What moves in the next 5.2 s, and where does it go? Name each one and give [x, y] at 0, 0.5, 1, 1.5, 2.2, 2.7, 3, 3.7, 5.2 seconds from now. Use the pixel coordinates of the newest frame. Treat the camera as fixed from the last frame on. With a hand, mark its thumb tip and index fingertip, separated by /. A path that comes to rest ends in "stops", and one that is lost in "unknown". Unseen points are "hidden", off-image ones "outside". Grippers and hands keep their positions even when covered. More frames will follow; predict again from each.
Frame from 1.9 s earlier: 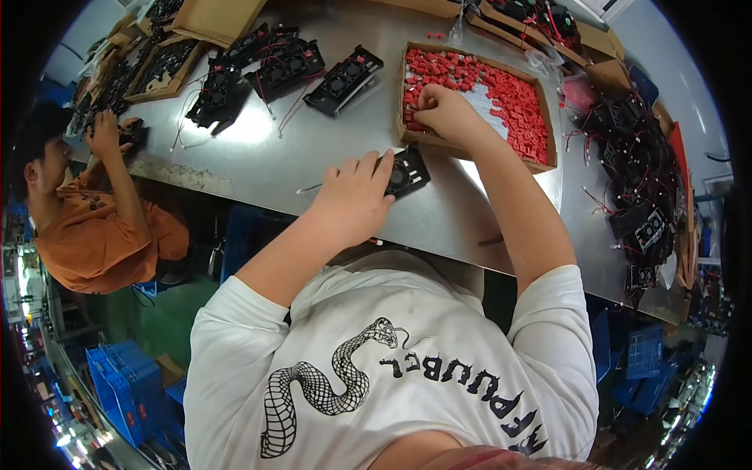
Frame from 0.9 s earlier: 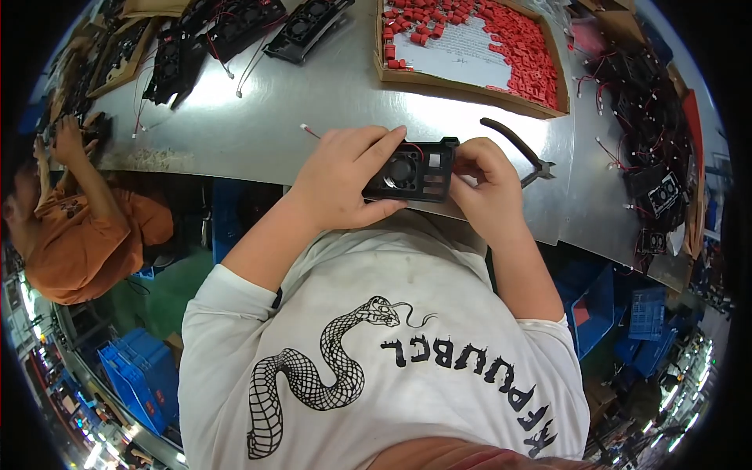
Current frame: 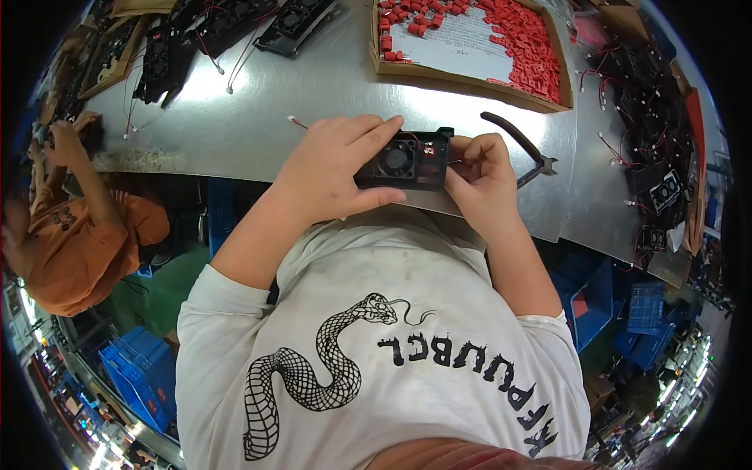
black dual-fan shroud with wires: [378, 159] [380, 162] [389, 158] [392, 159] [399, 164] [399, 165] [400, 165] [394, 163] [405, 165]
dark-handled cutting pliers: [531, 159] [531, 159] [531, 159] [531, 159] [531, 159] [531, 159] [531, 159] [492, 201] [550, 158]
small red square cap: hidden hidden hidden hidden [455, 142] [443, 156] [445, 156] [437, 154] [445, 158]
left hand: [397, 196]/[401, 120] [393, 196]/[401, 127] [402, 191]/[409, 124] [405, 192]/[407, 127] [412, 195]/[417, 132] [408, 197]/[416, 133] [411, 197]/[418, 134] [403, 196]/[412, 133] [413, 200]/[426, 137]
right hand: [442, 165]/[464, 155] [451, 159]/[448, 143] [459, 135]/[457, 120] [504, 60]/[502, 50] [469, 140]/[467, 124] [451, 160]/[453, 159] [453, 165]/[452, 154] [454, 271]/[484, 176] [594, 175]/[477, 141]

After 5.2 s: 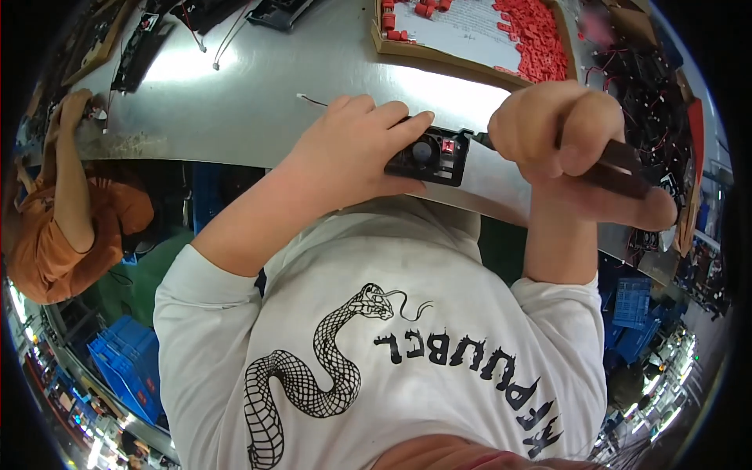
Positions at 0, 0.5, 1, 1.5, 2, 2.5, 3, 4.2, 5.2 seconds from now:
black dual-fan shroud with wires: [405, 150] [404, 150] [396, 159] [401, 160] [398, 177] [406, 165] [413, 179] [408, 168] [412, 168]
dark-handled cutting pliers: [576, 159] [569, 165] [512, 147] [503, 164] [476, 174] [497, 170] [499, 191] [505, 198] [510, 184]
small red square cap: [448, 146] [445, 145] [438, 151] [439, 148] [442, 153] [444, 159] hidden [450, 167] [453, 162]
left hand: [412, 188]/[429, 123] [407, 187]/[424, 123] [406, 191]/[420, 126] [410, 191]/[416, 124] [394, 191]/[429, 142] [410, 198]/[424, 135] [403, 205]/[439, 150] [410, 200]/[433, 141] [412, 197]/[434, 138]
right hand: [614, 179]/[495, 132] [622, 191]/[499, 136] [598, 185]/[497, 132] [602, 235]/[548, 120] [557, 184]/[424, 194] [579, 267]/[507, 122] [586, 229]/[470, 222] [575, 303]/[549, 172] [565, 303]/[559, 167]

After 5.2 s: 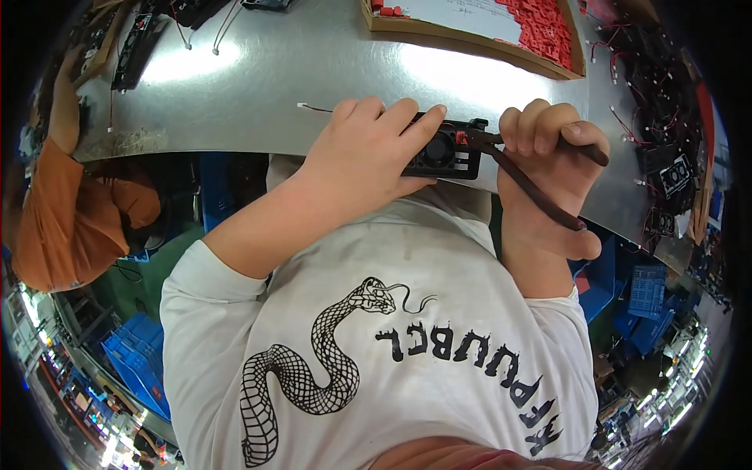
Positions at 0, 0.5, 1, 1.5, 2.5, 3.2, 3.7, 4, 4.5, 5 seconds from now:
black dual-fan shroud with wires: [419, 148] [422, 152] [418, 143] [419, 148] outside outside outside outside outside hidden
black dual-fan shroud with wires: hidden hidden hidden hidden [663, 157] [384, 126] [384, 157] [409, 191] [328, 100] [352, 110]
dark-handled cutting pliers: [523, 159] [529, 151] [528, 167] [522, 170] [534, 105] stops
small red switch: hidden hidden hidden hidden hidden hidden hidden hidden [443, 4] [432, 105]
left hand: [420, 177]/[439, 114] [418, 176]/[446, 119] [412, 169]/[437, 111] [417, 178]/[438, 117] [304, 93]/[294, 35] [449, 179]/[478, 143] [394, 193]/[427, 103] [400, 229]/[462, 172] [346, 126]/[319, 61] [370, 144]/[368, 64]
right hand: [586, 288]/[574, 136] [619, 237]/[551, 134] [603, 294]/[573, 145] [588, 292]/[569, 165] [641, 147]/[658, 170] [435, 127]/[424, 113] [453, 121]/[453, 81] [370, 91]/[372, 76] [439, 8]/outside [431, 108]/[443, 97]

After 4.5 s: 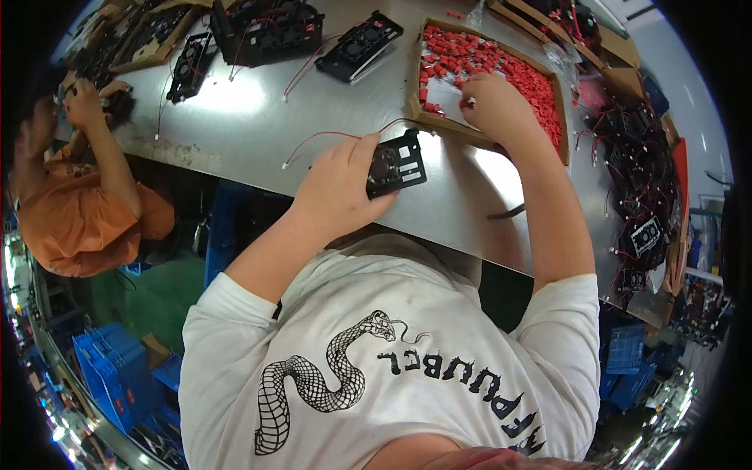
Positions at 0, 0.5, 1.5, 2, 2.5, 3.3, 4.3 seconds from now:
black dual-fan shroud with wires: [376, 170] [395, 183] [407, 202] [406, 208] [408, 206] [410, 208] [416, 212]
small red switch: [469, 102] [453, 188] [439, 196] [437, 202] [440, 200] [440, 205] hidden
left hand: [384, 194]/[377, 138] [401, 212]/[415, 149] [424, 241]/[428, 171] [415, 236]/[423, 184] [416, 235]/[421, 183] [419, 240]/[426, 187] [423, 239]/[431, 186]
right hand: [465, 106]/[466, 98] [452, 190]/[462, 183] [444, 206]/[460, 183] [449, 212]/[450, 194] [444, 207]/[443, 195] [505, 107]/[503, 101] [450, 213]/[450, 199]

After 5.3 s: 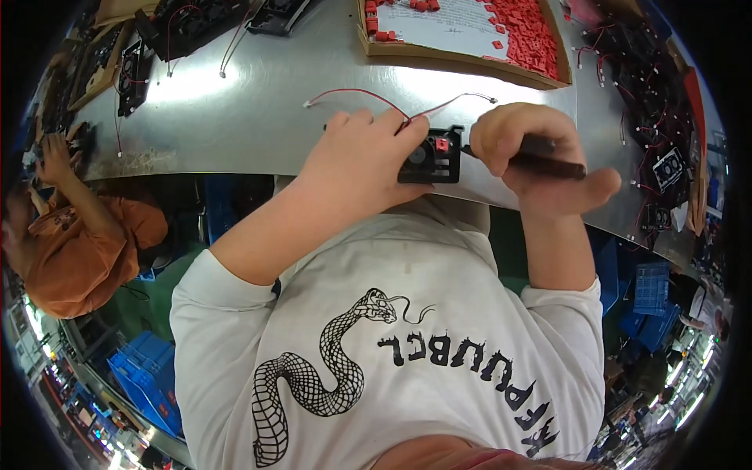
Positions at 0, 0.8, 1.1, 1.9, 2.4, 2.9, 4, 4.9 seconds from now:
dark-handled cutting pliers: [526, 155] [485, 133] [480, 135] [484, 154] [496, 158] [484, 157] [490, 152] [488, 146]
right hand: [644, 189]/[527, 149] [623, 162]/[504, 140] [591, 153]/[473, 128] [597, 207]/[523, 121] [624, 219]/[550, 118] [591, 241]/[515, 118] [606, 199]/[534, 99] [611, 183]/[543, 105]

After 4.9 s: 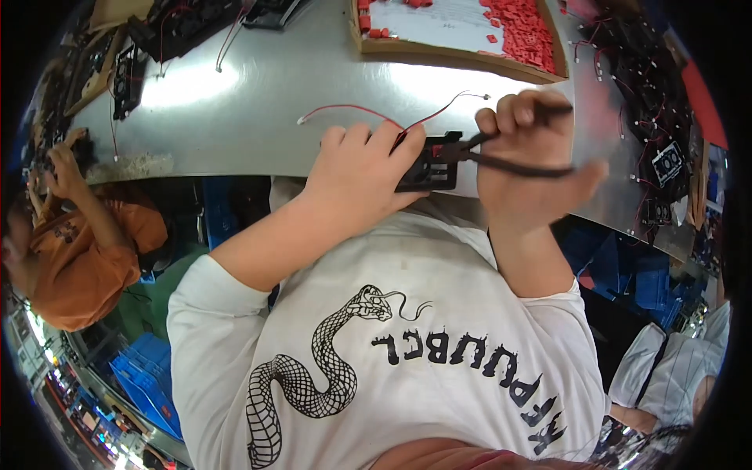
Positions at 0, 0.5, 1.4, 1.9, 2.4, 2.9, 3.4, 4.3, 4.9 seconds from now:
black dual-fan shroud with wires: [402, 162] [192, 48] [162, 67] [162, 67] hidden hidden hidden hidden hidden
black dual-fan shroud with wires: hidden hidden [602, 85] [459, 162] [396, 186] [366, 137] [303, 142] [329, 144] [366, 167]
dark-handled cutting pliers: [493, 146] [500, 135] [510, 137] stops
left hand: [413, 192]/[419, 134] [213, 57]/[175, 16] [322, 130]/[321, 109] [428, 223]/[465, 192] [391, 225]/[427, 159] [364, 164]/[356, 110] [318, 158]/[297, 108] [333, 156]/[326, 102] [388, 209]/[379, 135]
right hand: [617, 184]/[548, 104] [498, 116]/[520, 74] [622, 116]/[624, 119] [504, 203]/[513, 205] [447, 229]/[459, 235] [413, 9]/[411, 3] [401, 125]/[398, 119] [396, 141]/[399, 116] [432, 163]/[450, 156]

